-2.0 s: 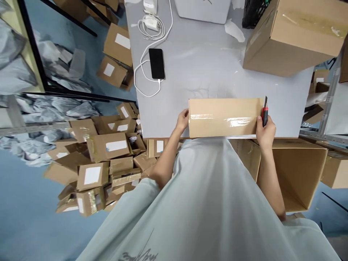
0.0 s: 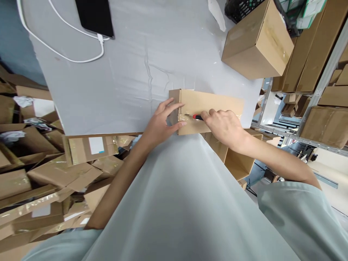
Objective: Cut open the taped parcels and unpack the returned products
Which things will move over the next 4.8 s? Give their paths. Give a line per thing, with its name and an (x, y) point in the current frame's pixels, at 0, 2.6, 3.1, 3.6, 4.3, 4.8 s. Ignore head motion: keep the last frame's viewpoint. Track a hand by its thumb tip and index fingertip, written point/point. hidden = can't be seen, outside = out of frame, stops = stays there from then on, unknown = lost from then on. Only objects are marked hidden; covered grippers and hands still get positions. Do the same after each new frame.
long brown cardboard parcel: (208, 112) (211, 106) (214, 108) (214, 111) stops
red and black utility knife: (198, 117) (248, 113) (248, 114) (248, 117) (192, 131) (187, 127)
right hand: (214, 119)/(207, 119) (241, 114)/(242, 124) (241, 114)/(241, 122) (243, 116)/(241, 120) (190, 140)/(196, 120) (188, 138)/(190, 120)

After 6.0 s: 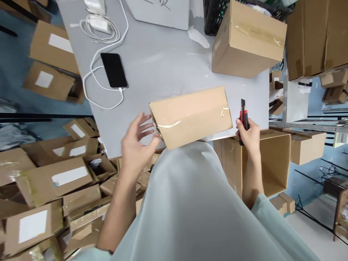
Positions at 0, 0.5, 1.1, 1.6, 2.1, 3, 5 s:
long brown cardboard parcel: (190, 118) (193, 113) (188, 116) (183, 117) (181, 119) (188, 121) (198, 119)
red and black utility knife: (244, 120) (232, 115) (229, 118) (228, 119) (227, 113) (232, 134) hidden
left hand: (160, 134)/(146, 111) (215, 102)/(217, 90) (224, 95)/(225, 84) (227, 93)/(225, 85) (229, 94)/(227, 83) (229, 96)/(229, 90) unknown
right hand: (237, 119)/(239, 125) (231, 117)/(232, 122) (238, 119)/(233, 109) (234, 124)/(231, 111) (229, 124)/(232, 111) (240, 144)/(237, 133) (221, 111)/(230, 101)

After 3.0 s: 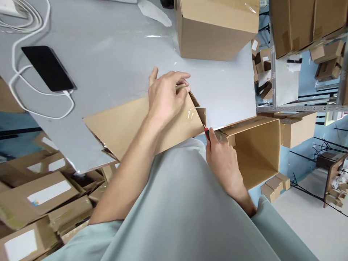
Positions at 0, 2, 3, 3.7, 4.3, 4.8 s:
long brown cardboard parcel: (146, 125) (156, 122) (132, 125) (136, 119) (148, 122) (140, 130)
red and black utility knife: (207, 132) hidden (216, 115) stops
right hand: (212, 145)/(210, 131) (186, 107)/(200, 93) (176, 80)/(176, 81) (168, 64)/(165, 60) (199, 117)/(199, 118) (203, 114)/(202, 119)

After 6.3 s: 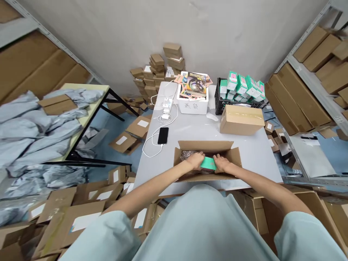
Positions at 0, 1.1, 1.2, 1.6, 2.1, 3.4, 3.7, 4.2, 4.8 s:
green product box with pink bottle picture: (209, 163) (228, 160) (231, 159) (223, 154) (208, 151) (211, 160) (208, 161) (217, 152) (214, 149)
clear plastic cushioning wrap: (188, 157) (195, 159) (194, 160) (195, 167) stops
left hand: (199, 168)/(203, 160) (193, 151)/(198, 152) (191, 150)/(195, 150) (202, 150)/(203, 131) (198, 139)/(196, 132) (194, 145)/(200, 146) (191, 144)/(199, 150) (194, 158)/(197, 163) (197, 163)/(193, 160)
right hand: (216, 173)/(214, 159) (242, 171)/(241, 157) (243, 171)/(244, 157) (229, 174)/(234, 160) (223, 178)/(225, 157) (227, 165)/(227, 159) (209, 178)/(217, 159) (233, 139)/(237, 141) (230, 140)/(232, 145)

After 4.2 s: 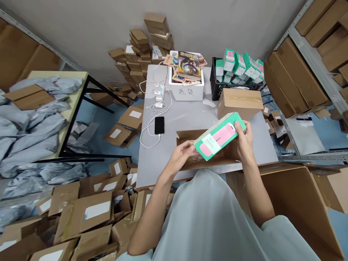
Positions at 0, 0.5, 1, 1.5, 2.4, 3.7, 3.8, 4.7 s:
green product box with pink bottle picture: (219, 136) (215, 134) (212, 139) (211, 143) (212, 135) (208, 136) (207, 137) (206, 133)
left hand: (196, 143)/(198, 149) (199, 148)/(194, 147) (202, 148)/(195, 139) (203, 147)/(204, 143) (212, 158)/(203, 139) (201, 151)/(196, 139) (200, 154)/(197, 141) (203, 150)/(196, 139)
right hand: (235, 122)/(237, 124) (231, 124)/(233, 129) (228, 131)/(226, 134) (222, 131)/(217, 134) (216, 138)/(218, 124) (208, 144)/(216, 124) (208, 146)/(215, 125) (209, 139)/(215, 123)

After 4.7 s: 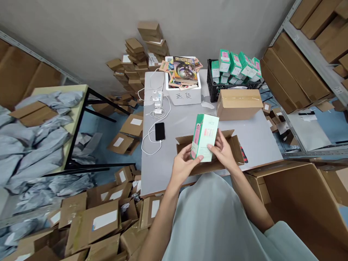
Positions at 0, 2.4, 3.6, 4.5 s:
green product box with pink bottle picture: (205, 138) hidden (190, 152) (231, 133)
left hand: (203, 155)/(196, 144) (210, 175)/(200, 151) (178, 162)/(189, 156) (217, 146)/(220, 143)

